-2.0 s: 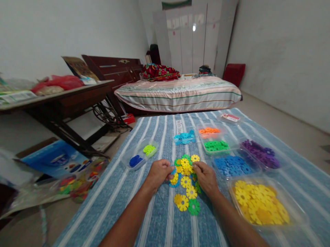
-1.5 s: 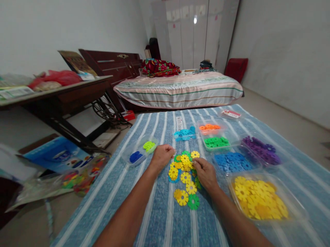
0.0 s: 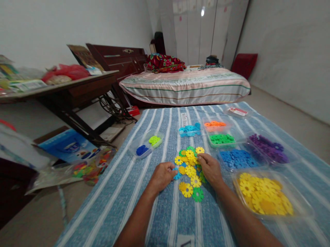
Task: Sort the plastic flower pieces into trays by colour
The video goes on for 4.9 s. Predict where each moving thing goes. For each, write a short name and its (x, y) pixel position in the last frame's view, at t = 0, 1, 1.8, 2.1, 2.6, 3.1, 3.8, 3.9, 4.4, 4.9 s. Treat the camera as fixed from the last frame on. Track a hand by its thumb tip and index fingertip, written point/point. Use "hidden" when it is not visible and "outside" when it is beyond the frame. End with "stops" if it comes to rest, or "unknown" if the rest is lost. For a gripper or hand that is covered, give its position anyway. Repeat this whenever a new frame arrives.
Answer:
light blue flower piece: hidden hidden hidden hidden hidden hidden (183, 165) (183, 166) (179, 167) (179, 154)
left hand: (177, 173)/(176, 173) (179, 152)/(179, 154) (177, 180)/(177, 176) (177, 184)/(178, 179) (178, 168)/(182, 171) (181, 166)/(185, 164) (178, 168)/(181, 166) (179, 169)/(181, 168) (177, 165)/(177, 166) (181, 151)/(177, 152)

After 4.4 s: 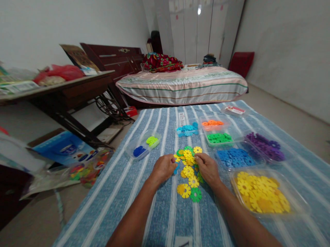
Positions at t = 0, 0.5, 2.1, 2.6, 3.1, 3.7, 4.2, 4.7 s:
light blue flower piece: (176, 168) (177, 155) hidden hidden hidden hidden hidden hidden
left hand: (175, 166)/(174, 167) (178, 151)/(174, 152) (175, 166)/(176, 163) (175, 151)/(174, 149) (177, 148)/(177, 150) (170, 156)/(173, 159) stops
right hand: (197, 157)/(193, 157) (197, 157)/(193, 157) (197, 158)/(193, 158) (197, 158)/(193, 157) (197, 157)/(193, 157) (191, 164)/(189, 162) (173, 192)/(169, 193) (196, 187)/(193, 188)

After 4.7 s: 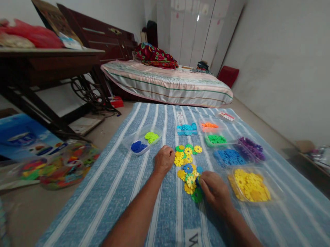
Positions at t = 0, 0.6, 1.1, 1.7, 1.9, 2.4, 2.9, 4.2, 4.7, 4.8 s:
yellow flower piece: (192, 180) hidden hidden (247, 188) (255, 188) hidden hidden hidden hidden hidden
left hand: (172, 152)/(173, 155) (172, 153)/(174, 156) (172, 153)/(173, 156) (172, 153)/(173, 156) (172, 153)/(173, 156) (172, 153)/(173, 157) (172, 153)/(173, 157) (203, 180)/(203, 176) (204, 183)/(204, 178) (204, 183)/(204, 178)
right hand: (202, 182)/(198, 183) (190, 194)/(189, 183) (190, 194)/(188, 186) (238, 179)/(236, 177) (245, 179)/(244, 176) (200, 187)/(199, 178) (206, 187)/(205, 179) (209, 191)/(208, 184) (206, 190)/(207, 184) (206, 190)/(207, 184)

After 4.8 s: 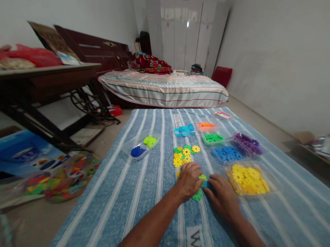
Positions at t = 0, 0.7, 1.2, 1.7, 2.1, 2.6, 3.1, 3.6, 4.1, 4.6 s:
lime green flower piece: (203, 178) (203, 178) (187, 159) (150, 140) hidden hidden hidden hidden hidden hidden
light blue flower piece: (205, 184) (206, 184) (206, 185) (205, 184) (205, 184) (209, 184) (210, 186) (205, 177) (200, 169) (184, 128)
left hand: (204, 182)/(204, 177) (201, 177)/(202, 176) (184, 155)/(185, 157) (148, 137)/(149, 137) (169, 146)/(169, 149) (205, 184)/(205, 184) (206, 185)/(206, 186) (207, 187)/(207, 186) (199, 175)/(195, 176) (186, 124)/(184, 127)

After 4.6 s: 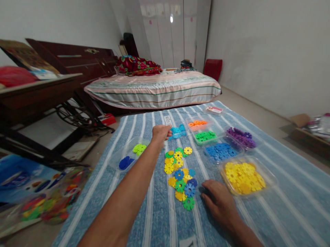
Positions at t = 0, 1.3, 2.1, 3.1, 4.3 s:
blue flower piece: (190, 190) (198, 174) hidden hidden hidden
dark blue flower piece: (193, 183) (193, 183) (194, 183) (126, 164) hidden
left hand: (174, 128)/(172, 131) (199, 169)/(195, 170) (194, 187)/(191, 183) (121, 164)/(123, 163) (178, 189)/(176, 189)
right hand: (206, 195)/(203, 188) (206, 193)/(202, 188) (206, 193)/(203, 188) (206, 196)/(204, 189) (191, 164)/(188, 166)

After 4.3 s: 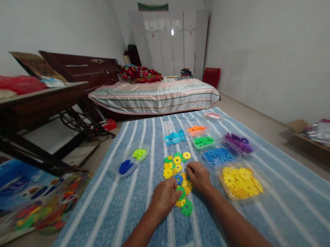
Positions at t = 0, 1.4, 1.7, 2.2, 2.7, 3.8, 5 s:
green flower piece: (187, 208) (187, 208) (187, 208) (187, 215) (193, 152) hidden hidden
green flower piece: (181, 193) hidden hidden (186, 212) (193, 152) hidden hidden
left hand: (177, 193)/(175, 194) (187, 214)/(188, 212) (187, 214)/(189, 206) (186, 212)/(183, 211) (193, 151)/(188, 152) (179, 178)/(174, 180) (184, 176)/(182, 174)

